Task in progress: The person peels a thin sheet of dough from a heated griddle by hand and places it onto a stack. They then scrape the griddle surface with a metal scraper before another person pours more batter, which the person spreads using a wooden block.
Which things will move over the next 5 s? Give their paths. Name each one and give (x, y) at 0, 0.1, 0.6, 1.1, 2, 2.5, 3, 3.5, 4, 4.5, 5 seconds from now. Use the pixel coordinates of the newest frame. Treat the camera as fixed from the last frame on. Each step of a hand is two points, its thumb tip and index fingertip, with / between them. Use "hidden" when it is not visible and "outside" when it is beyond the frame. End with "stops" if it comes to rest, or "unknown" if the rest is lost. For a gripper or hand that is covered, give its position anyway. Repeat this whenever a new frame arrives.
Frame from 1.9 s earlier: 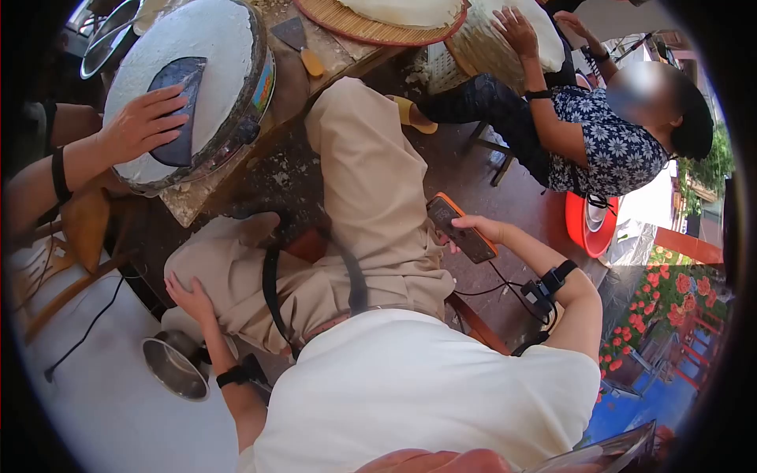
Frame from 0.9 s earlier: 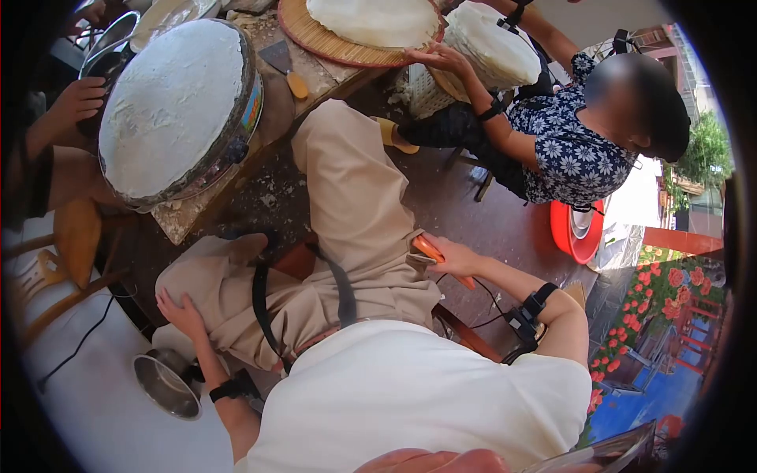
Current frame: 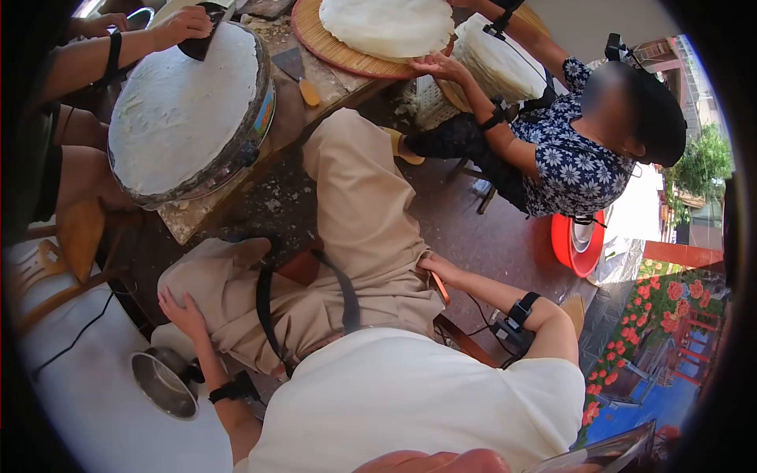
smartphone in orange case: (439, 285) (438, 277) (432, 273) (429, 265) hidden hidden hidden hidden hidden hidden hidden
left hand: (184, 294)/(163, 286) (185, 296)/(164, 287) (184, 295)/(164, 286) (183, 292)/(164, 284) (184, 292)/(165, 282) (185, 291)/(165, 282) (194, 294)/(181, 280) (207, 318)/(199, 303) (233, 293)/(235, 276) (245, 290)/(248, 275) (247, 292)/(252, 276)
right hand: (417, 264)/(416, 263) (421, 257)/(417, 257) (434, 255)/(423, 259) (426, 250)/(421, 254) (421, 235)/(417, 237) (423, 231)/(413, 240) (344, 121)/(347, 113) (314, 95)/(322, 91) (433, 252)/(431, 242) (432, 271)/(427, 268) (430, 255)/(418, 255)

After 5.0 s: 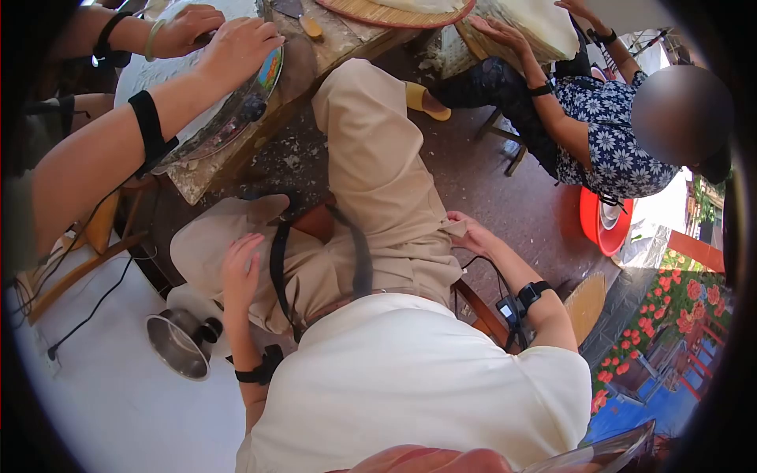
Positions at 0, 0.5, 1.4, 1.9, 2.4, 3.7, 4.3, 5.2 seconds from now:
dark wooden spreader block: (297, 66) (297, 66) (297, 66) (297, 66) (297, 66) (178, 18) (147, 104) (186, 61)
left hand: (255, 254)/(260, 239) (255, 256)/(261, 240) (264, 261)/(270, 242) (263, 264)/(267, 245) (240, 268)/(243, 249) (112, 139)/(114, 121) (129, 120)/(128, 107) (162, 97)/(159, 87)
right hand: (451, 218)/(439, 216) (453, 205)/(439, 209) (461, 228)/(455, 215) (468, 239)/(476, 235) (430, 74)/(440, 68) (181, 23)/(181, 11) (157, 101)/(153, 89) (218, 47)/(212, 35)

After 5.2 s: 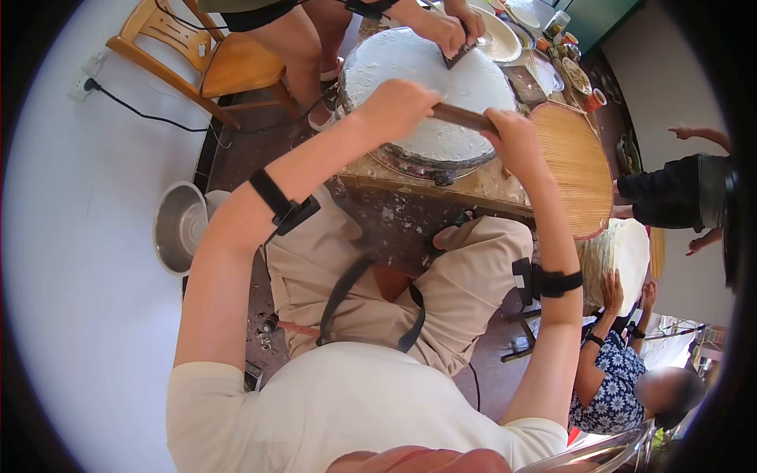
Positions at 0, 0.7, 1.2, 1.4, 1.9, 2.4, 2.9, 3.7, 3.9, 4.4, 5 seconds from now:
dark wooden spreader block: (461, 117) (450, 117) (424, 165) (430, 195) (494, 139) (438, 139) (365, 131) (513, 139) (510, 146) (443, 139) (391, 161)
left hand: (430, 116)/(434, 108) (430, 116)/(436, 107) (403, 169)/(413, 159) (406, 194)/(416, 185) (475, 122)/(483, 124) (420, 124)/(435, 124) (348, 118)/(360, 113) (493, 126)/(498, 126) (492, 131)/(496, 132) (424, 123)/(438, 123) (363, 156)/(376, 146)
right hand: (482, 134)/(488, 124) (469, 126)/(470, 121) (446, 180)/(444, 173) (452, 207)/(449, 202) (503, 156)/(505, 153) (451, 163)/(456, 157) (384, 154)/(379, 147) (524, 152)/(523, 148) (520, 165)/(521, 159) (463, 164)/(463, 157) (420, 176)/(417, 173)

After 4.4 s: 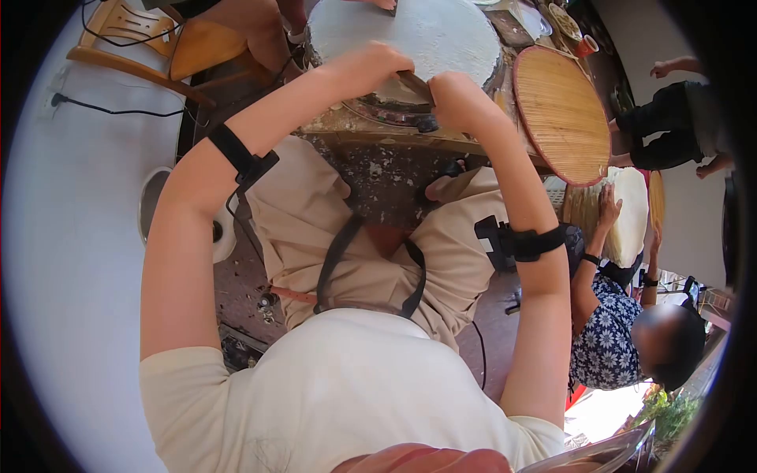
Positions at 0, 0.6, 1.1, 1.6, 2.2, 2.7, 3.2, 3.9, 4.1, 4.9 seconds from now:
dark wooden spreader block: (416, 86) (361, 113) (407, 93) (401, 20) (383, 53) (469, 101) (487, 72) (377, 10) (396, 28) (433, 158)
left hand: (393, 72)/(409, 71) (331, 112)/(344, 101) (379, 98)/(386, 92) (380, 27)/(383, 18) (363, 60)/(367, 53) (443, 120)/(440, 112) (468, 91)/(464, 88) (362, 14)/(363, 7) (375, 34)/(377, 27) (400, 171)/(418, 155)
right hand: (440, 110)/(439, 102) (395, 126)/(391, 123) (438, 106)/(433, 102) (431, 21)/(421, 19) (416, 61)/(411, 60) (491, 104)/(483, 96) (493, 66)/(488, 63) (404, 5)/(397, 4) (424, 28)/(419, 27) (457, 167)/(447, 147)

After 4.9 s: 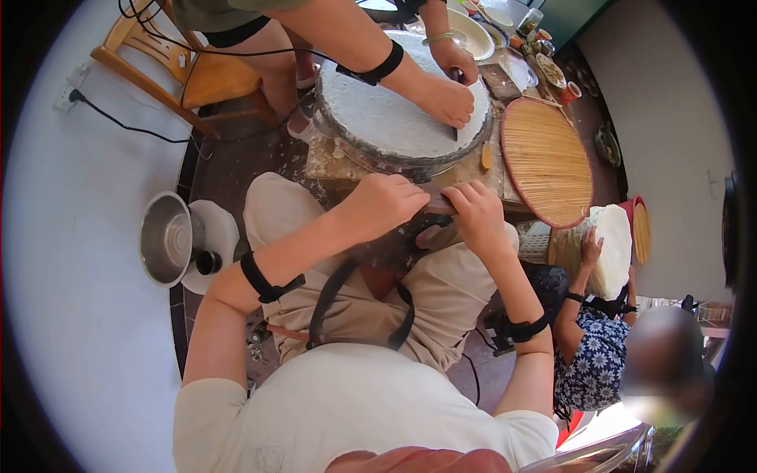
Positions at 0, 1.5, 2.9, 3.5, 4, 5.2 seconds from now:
dark wooden spreader block: (438, 202) (426, 190) (462, 179) stops
metal scraper with yellow handle: (486, 148) (486, 148) (520, 159) (508, 134) (477, 57) (503, 147)
left hand: (408, 213)/(425, 199) (348, 256)/(366, 252) (351, 243)/(368, 236) (365, 233)/(379, 230) (359, 229)/(375, 224) (370, 239)/(387, 236)
right hand: (456, 210)/(448, 193) (452, 202)/(453, 183) (527, 183)/(536, 177) (519, 159)/(527, 152) (494, 70)/(500, 63) (539, 167)/(536, 152)

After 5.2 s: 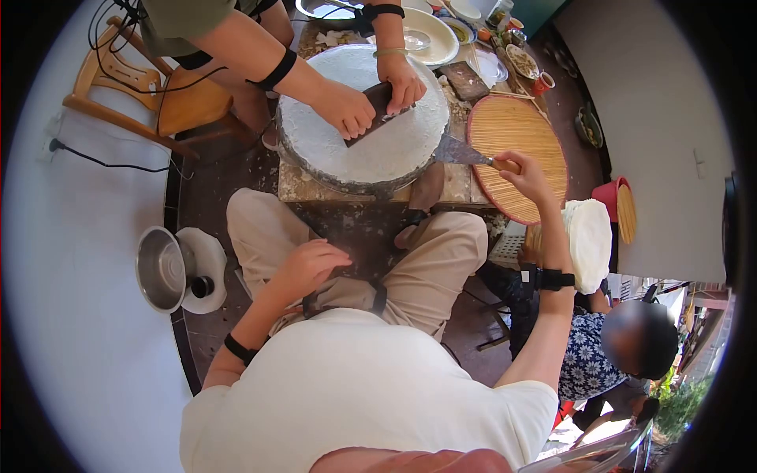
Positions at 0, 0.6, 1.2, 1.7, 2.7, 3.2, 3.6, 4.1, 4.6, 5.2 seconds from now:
metal scraper with yellow handle: (466, 155) (454, 170) (437, 187) (416, 193) (370, 206) (316, 181) (275, 145) (342, 205) (457, 174) (462, 94)
left hand: (332, 266)/(346, 263) (328, 271)/(340, 269) (326, 268)/(337, 266) (322, 264)/(334, 260) (318, 265)/(330, 262) (308, 257)/(318, 252) (297, 260)/(309, 254) (287, 253)/(297, 244) (309, 224)/(321, 220) (323, 188)/(339, 184)
right hand: (502, 174)/(498, 159) (492, 190)/(488, 172) (472, 212)/(471, 194) (452, 222)/(451, 203) (405, 240)/(402, 218) (343, 208)/(349, 199) (291, 167)/(297, 157) (376, 242)/(377, 220) (468, 204)/(475, 194) (480, 116)/(483, 106)

